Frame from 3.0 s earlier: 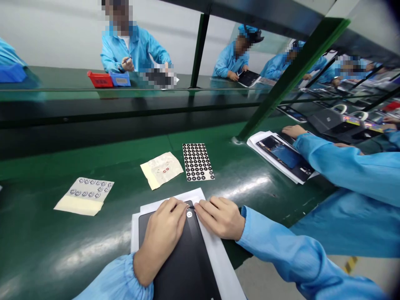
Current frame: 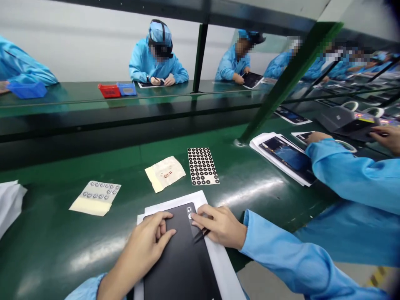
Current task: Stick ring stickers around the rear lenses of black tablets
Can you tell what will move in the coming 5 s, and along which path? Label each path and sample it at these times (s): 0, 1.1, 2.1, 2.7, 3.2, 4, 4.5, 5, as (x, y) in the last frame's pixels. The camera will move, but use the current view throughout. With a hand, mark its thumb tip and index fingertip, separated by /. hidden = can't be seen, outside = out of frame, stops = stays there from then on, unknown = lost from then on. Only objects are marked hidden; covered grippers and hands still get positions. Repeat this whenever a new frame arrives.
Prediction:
black tweezers: (201, 236) (124, 197) (201, 203) (197, 232) (191, 231) (207, 196) (209, 199) (206, 201)
grey and yellow sheet of ring stickers: (96, 197) (102, 203) (98, 207) stops
left hand: (173, 229)/(173, 220) (95, 205)/(98, 204) (109, 209)/(73, 194) (162, 213)/(165, 211) (163, 214)/(165, 209) (161, 212)/(164, 213) (157, 211)/(160, 205) (161, 210)/(164, 204)
right hand: (197, 222)/(191, 217) (119, 202)/(116, 202) (192, 206)/(199, 210) (201, 218)/(191, 210) (200, 217)/(187, 208) (200, 194)/(202, 197) (189, 210)/(188, 204) (185, 211)/(187, 212)

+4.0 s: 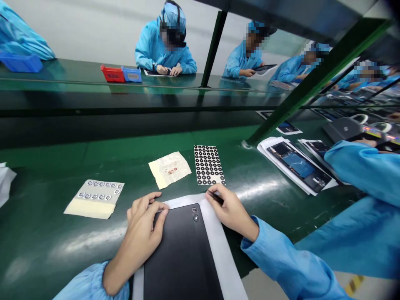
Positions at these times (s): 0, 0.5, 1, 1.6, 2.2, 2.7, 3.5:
black tweezers: (215, 197) (221, 202) (216, 203) (213, 207) (213, 206) (212, 204) (232, 240)
black tablet on white wrap: (180, 257) (177, 264) (180, 262) (179, 261) (180, 263) (179, 269) (174, 283)
left hand: (165, 210)/(168, 211) (162, 210)/(166, 203) (166, 208)/(169, 202) (165, 207)/(168, 200) (164, 206)/(167, 200) (163, 207)/(167, 199) (155, 203)/(155, 208)
right hand: (208, 194)/(209, 198) (199, 212)/(195, 204) (193, 212)/(193, 213) (192, 220)/(194, 216) (191, 217)/(190, 211) (192, 213)/(191, 211) (212, 246)/(206, 234)

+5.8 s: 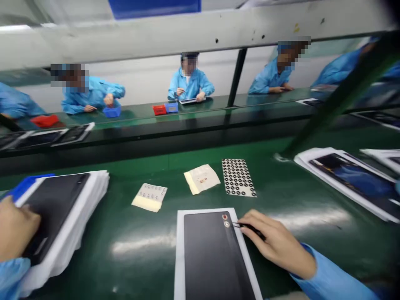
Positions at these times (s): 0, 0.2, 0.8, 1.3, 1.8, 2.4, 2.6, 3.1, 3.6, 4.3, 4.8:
black tweezers: (249, 228) (232, 225) (235, 215) (230, 213) (231, 215) (250, 198) (246, 200) (257, 194) (260, 188) (263, 183) (253, 220)
sheet of black round stickers: (238, 178) (238, 178) (238, 178) (238, 178) (238, 178) (238, 178) (238, 178) (239, 173) (239, 169) (241, 174) (244, 178)
right hand: (244, 228)/(236, 225) (237, 227)/(235, 226) (236, 216)/(235, 216) (235, 214)/(235, 215) (238, 221)/(234, 216) (255, 196)/(249, 195) (252, 195)/(248, 195) (251, 193)/(247, 186) (256, 186)/(251, 187) (257, 176)/(258, 185) (245, 212)/(242, 214)

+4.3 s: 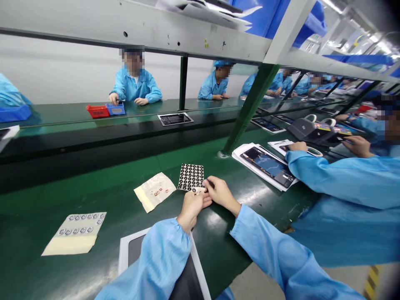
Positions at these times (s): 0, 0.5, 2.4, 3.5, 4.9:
black tweezers: (209, 184) (200, 226) (160, 217) (176, 254) (187, 219)
grey and yellow sheet of ring stickers: (76, 233) (76, 233) (65, 244) stops
left hand: (207, 190)/(209, 190) (168, 226)/(169, 231) (42, 252)/(35, 246) (139, 244)/(143, 238) (145, 232)/(145, 235)
right hand: (204, 179)/(206, 187) (193, 220)/(192, 222) (146, 224)/(148, 224) (181, 240)/(174, 227) (186, 220)/(184, 219)

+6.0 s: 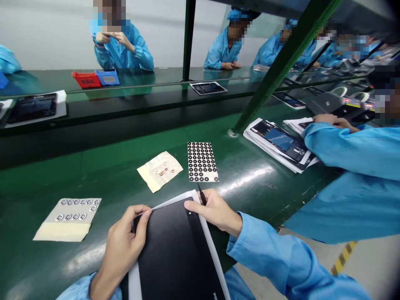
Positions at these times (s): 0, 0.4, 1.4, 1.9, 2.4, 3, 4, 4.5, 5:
black tweezers: (202, 195) (203, 201) (270, 203) (301, 171) (298, 164) (294, 220) (271, 258) (257, 281) (201, 218)
stack of black tablets with white wraps: (279, 143) (279, 143) (279, 143) (279, 143) (278, 135) (279, 173) (332, 215) (205, 239) (180, 248)
right hand: (184, 203)/(192, 210) (184, 215)/(188, 211) (252, 194)/(247, 201) (294, 168)/(295, 169) (294, 164)/(297, 164) (275, 201)/(281, 211) unknown

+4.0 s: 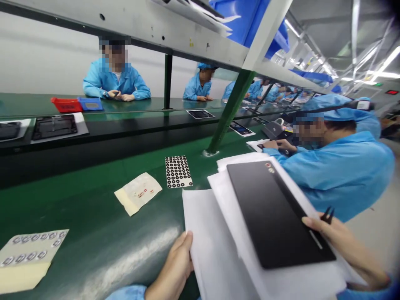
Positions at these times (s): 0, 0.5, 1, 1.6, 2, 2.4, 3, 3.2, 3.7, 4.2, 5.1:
black tweezers: (240, 268) (230, 295) (178, 237) (175, 225) (175, 226) (172, 224) (173, 225) (172, 225) (188, 193) (182, 191) (202, 179)
stack of black tablets with white wraps: (275, 217) (182, 261) (157, 276) stops
left hand: (193, 229)/(203, 229) (163, 264)/(157, 253) outside/(95, 292) (165, 236)/(169, 237) (160, 229)/(166, 230) (162, 229)/(168, 228) (162, 230)/(169, 225) (164, 229)/(168, 226) (140, 190)/(141, 195) (176, 184)/(179, 194) (188, 183)/(192, 186)

